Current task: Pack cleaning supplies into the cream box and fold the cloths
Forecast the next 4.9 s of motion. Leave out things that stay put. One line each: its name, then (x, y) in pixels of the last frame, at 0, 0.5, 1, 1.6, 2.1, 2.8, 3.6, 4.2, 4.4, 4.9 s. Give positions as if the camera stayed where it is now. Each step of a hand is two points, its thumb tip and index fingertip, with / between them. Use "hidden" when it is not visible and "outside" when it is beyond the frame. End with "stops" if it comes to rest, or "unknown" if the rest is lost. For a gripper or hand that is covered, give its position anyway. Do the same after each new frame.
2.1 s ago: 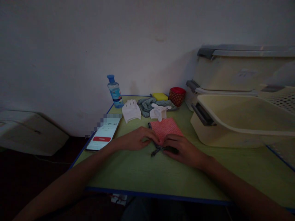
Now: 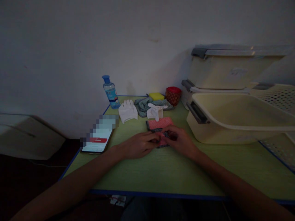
pink patterned cloth with dark trim: (162, 129) (162, 129) (163, 130) (163, 130) (163, 130) (164, 130) (162, 135) (161, 146) stops
left hand: (155, 146)/(160, 147) (155, 148)/(161, 145) (156, 147)/(152, 148) (154, 147)/(156, 145) (153, 147)/(154, 151) (152, 138)/(155, 137) (148, 122)/(148, 120) (147, 131)/(148, 125) (147, 130)/(150, 126) (161, 152)/(162, 135)
right hand: (162, 136)/(160, 134) (161, 141)/(160, 134) (161, 145)/(156, 144) (161, 147)/(156, 145) (157, 147)/(157, 144) (156, 146)/(157, 141) (172, 127)/(172, 131) (168, 131)/(168, 134) (170, 129)/(168, 128) (167, 147)/(157, 137)

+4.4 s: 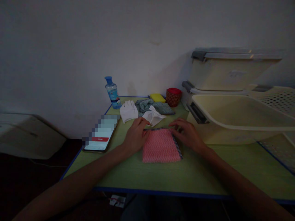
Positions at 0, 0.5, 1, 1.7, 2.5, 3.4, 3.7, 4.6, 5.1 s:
pink patterned cloth with dark trim: (161, 146) (161, 146) (162, 147) (161, 146) (161, 139) (161, 138) stops
left hand: (148, 130)/(151, 126) (162, 151)/(163, 135) (160, 154)/(162, 135) (154, 162)/(158, 150) (151, 140)/(147, 147) (149, 130)/(150, 132) (149, 131)/(151, 132) (151, 133)/(153, 133) (156, 143)/(159, 131)
right hand: (170, 129)/(168, 128) (167, 146)/(158, 137) (166, 151)/(159, 135) (174, 159)/(167, 151) (176, 138)/(172, 140) (174, 132)/(172, 132) (173, 132)/(170, 133) (173, 132)/(170, 130) (165, 143)/(160, 132)

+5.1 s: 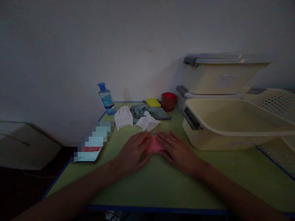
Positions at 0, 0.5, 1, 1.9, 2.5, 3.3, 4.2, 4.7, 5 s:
left hand: (150, 151)/(153, 138) (153, 162)/(157, 140) (151, 167)/(155, 142) (149, 160)/(156, 137) (150, 159)/(153, 140) (142, 138)/(143, 134) (147, 152)/(151, 149) (146, 150)/(148, 147) (145, 148)/(148, 147)
right hand: (159, 150)/(155, 138) (159, 152)/(155, 136) (159, 155)/(155, 137) (160, 154)/(154, 134) (158, 156)/(153, 138) (169, 136)/(166, 130) (164, 151)/(159, 149) (167, 149)/(162, 149) (167, 147)/(163, 147)

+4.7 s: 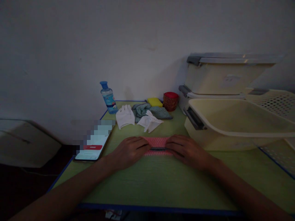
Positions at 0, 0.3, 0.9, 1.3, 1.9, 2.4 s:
left hand: (148, 149)/(151, 147) (148, 148)/(151, 146) (150, 145)/(146, 148) (145, 147)/(147, 150) (145, 150)/(148, 149) (149, 162)/(159, 144)
right hand: (170, 148)/(165, 148) (170, 147)/(166, 147) (167, 147)/(165, 149) (174, 146)/(167, 148) (172, 151)/(167, 147) (168, 159)/(158, 140)

